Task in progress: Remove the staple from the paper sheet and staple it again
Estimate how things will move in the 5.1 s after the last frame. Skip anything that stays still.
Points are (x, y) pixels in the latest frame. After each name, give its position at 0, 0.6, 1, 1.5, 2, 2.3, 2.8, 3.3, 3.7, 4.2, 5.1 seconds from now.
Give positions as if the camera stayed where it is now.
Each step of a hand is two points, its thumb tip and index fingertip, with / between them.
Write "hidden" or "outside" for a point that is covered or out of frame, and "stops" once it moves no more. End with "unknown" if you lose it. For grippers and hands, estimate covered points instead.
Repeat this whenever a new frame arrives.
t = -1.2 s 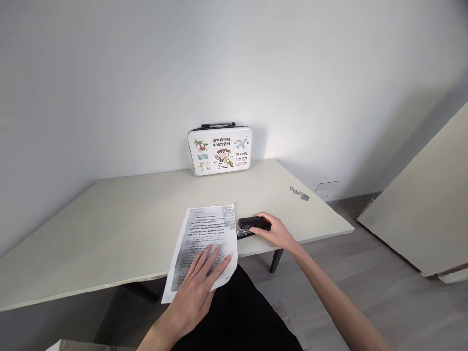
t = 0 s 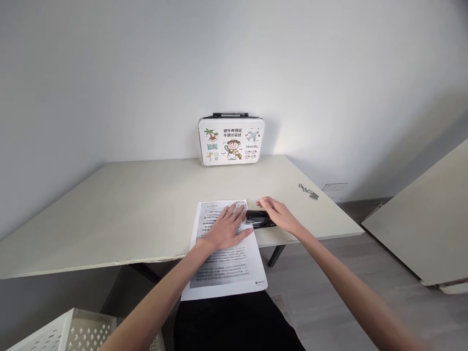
right hand: (261, 202)/(257, 208) (241, 203)/(240, 211) (241, 206)/(238, 209) (242, 202)/(237, 206) (241, 203)/(237, 202) (241, 204)/(237, 202) (242, 203)/(237, 203) (244, 203)/(238, 205) (244, 207)/(237, 207) (242, 208)/(236, 204) (241, 212)/(236, 205)

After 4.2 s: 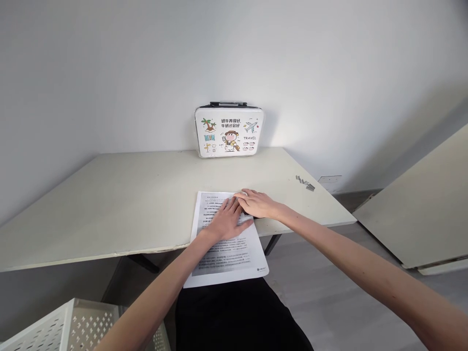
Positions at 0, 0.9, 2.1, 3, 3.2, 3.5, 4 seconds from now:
right hand: (240, 199)/(234, 195) (238, 203)/(233, 196) (263, 196)/(257, 205) (234, 200)/(233, 203) (233, 201)/(232, 202) (235, 201)/(232, 202) (236, 204)/(232, 205)

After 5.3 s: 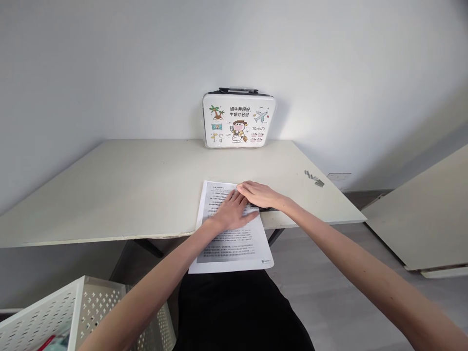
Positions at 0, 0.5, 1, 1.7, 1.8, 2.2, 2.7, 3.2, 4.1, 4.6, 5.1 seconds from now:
black stapler with orange button: (263, 204) (263, 204) (265, 202) (266, 201) (266, 201) (266, 201) (264, 201) (270, 200) (311, 197) (307, 203) (246, 190)
printed paper sheets: (230, 223) (231, 224) (230, 223) (229, 223) (229, 224) (229, 224) (225, 223) (214, 222) (268, 186) (285, 180) (284, 183)
left hand: (259, 214)/(255, 193) (260, 214)/(255, 192) (259, 214)/(255, 191) (258, 214)/(254, 191) (258, 214)/(254, 192) (257, 214)/(255, 192) (254, 212)/(252, 190) (219, 229)/(222, 201) (262, 206)/(255, 187) (269, 192)/(264, 180) (209, 190)/(210, 184)
right hand: (240, 190)/(236, 193) (240, 193)/(237, 193) (238, 193)/(235, 191) (237, 193)/(234, 190) (237, 193)/(234, 191) (236, 193)/(233, 188) (244, 184)/(239, 186) (279, 206)/(278, 199) (322, 204)/(321, 202) (316, 208)/(314, 205) (253, 193)/(253, 189)

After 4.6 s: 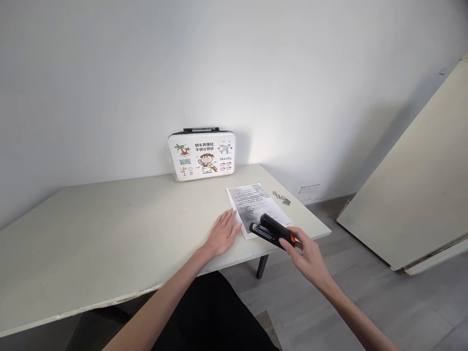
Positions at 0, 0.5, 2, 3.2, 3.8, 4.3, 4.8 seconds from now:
black stapler with orange button: (274, 232) (216, 228) (200, 231) (192, 243) (204, 233) (186, 208) (160, 201)
single staple strip: hidden hidden hidden (170, 241) hidden hidden (146, 262)
left hand: (240, 225)/(236, 212) (176, 234)/(180, 226) (157, 231)/(162, 230) (168, 233)/(181, 227) (163, 234)/(183, 232) (148, 236)/(153, 232) (146, 242)/(149, 237)
right hand: (282, 238)/(282, 233) (223, 230)/(223, 225) (217, 221)/(211, 227) (204, 245)/(191, 251) (212, 237)/(213, 230) (188, 212)/(193, 206) (166, 202)/(166, 198)

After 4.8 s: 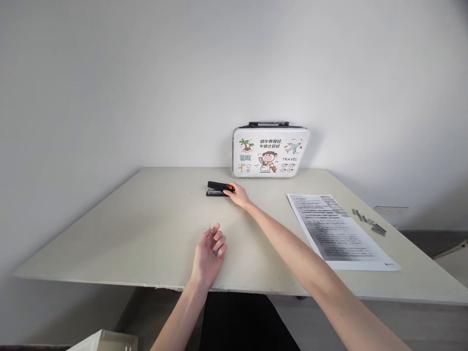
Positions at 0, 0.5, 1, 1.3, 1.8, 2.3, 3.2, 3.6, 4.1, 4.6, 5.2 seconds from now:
printed paper sheets: (333, 227) (333, 227) (333, 227) (333, 227) (333, 227) (333, 227) (326, 226) (272, 243) (226, 245) (231, 242) (231, 242)
pile of staple strips: (371, 223) (371, 223) (371, 223) (371, 223) (371, 223) (371, 223) (371, 223) (371, 223) (371, 223) (371, 217) (322, 200)
single staple strip: (214, 251) (237, 241) (306, 229) (381, 224) hidden hidden hidden hidden hidden hidden hidden
left hand: (214, 230)/(217, 226) (232, 225)/(240, 219) (283, 225)/(296, 230) (268, 236)/(272, 238) (234, 240)/(234, 240) (215, 233)/(215, 234) (211, 236)/(213, 236) (215, 237)/(215, 235) (219, 242)/(218, 231) (222, 243)/(223, 235) (223, 244)/(225, 238)
right hand: (225, 191)/(225, 187) (233, 245)/(232, 234) (307, 232)/(302, 226) (373, 223)/(364, 217) (366, 246)/(358, 233) (359, 247)/(354, 233) (354, 249)/(345, 237) (291, 262)/(285, 248) (251, 267)/(244, 251) (353, 225)/(384, 217) (315, 200)/(317, 195)

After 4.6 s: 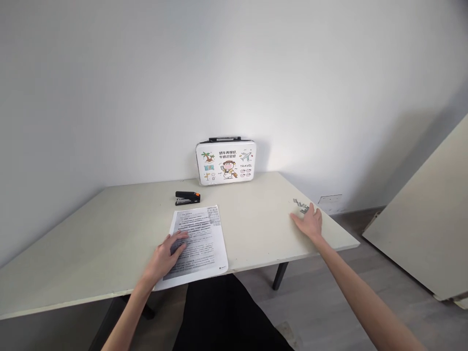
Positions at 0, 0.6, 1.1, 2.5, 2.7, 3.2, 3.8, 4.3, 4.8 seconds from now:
pile of staple strips: (302, 206) (273, 199) (216, 198) (209, 204) stops
left hand: (187, 244)/(189, 239) (188, 245)/(191, 242) (186, 245)/(191, 243) (194, 251)/(193, 241) (194, 250)/(193, 240) (194, 248)/(194, 237) stops
right hand: (293, 214)/(311, 205) (268, 199)/(271, 195) (212, 198)/(210, 198) (221, 208)/(218, 204) (228, 209)/(224, 205) (259, 239)/(253, 231) (267, 227)/(263, 227) (266, 229)/(262, 232) (266, 230)/(262, 233)

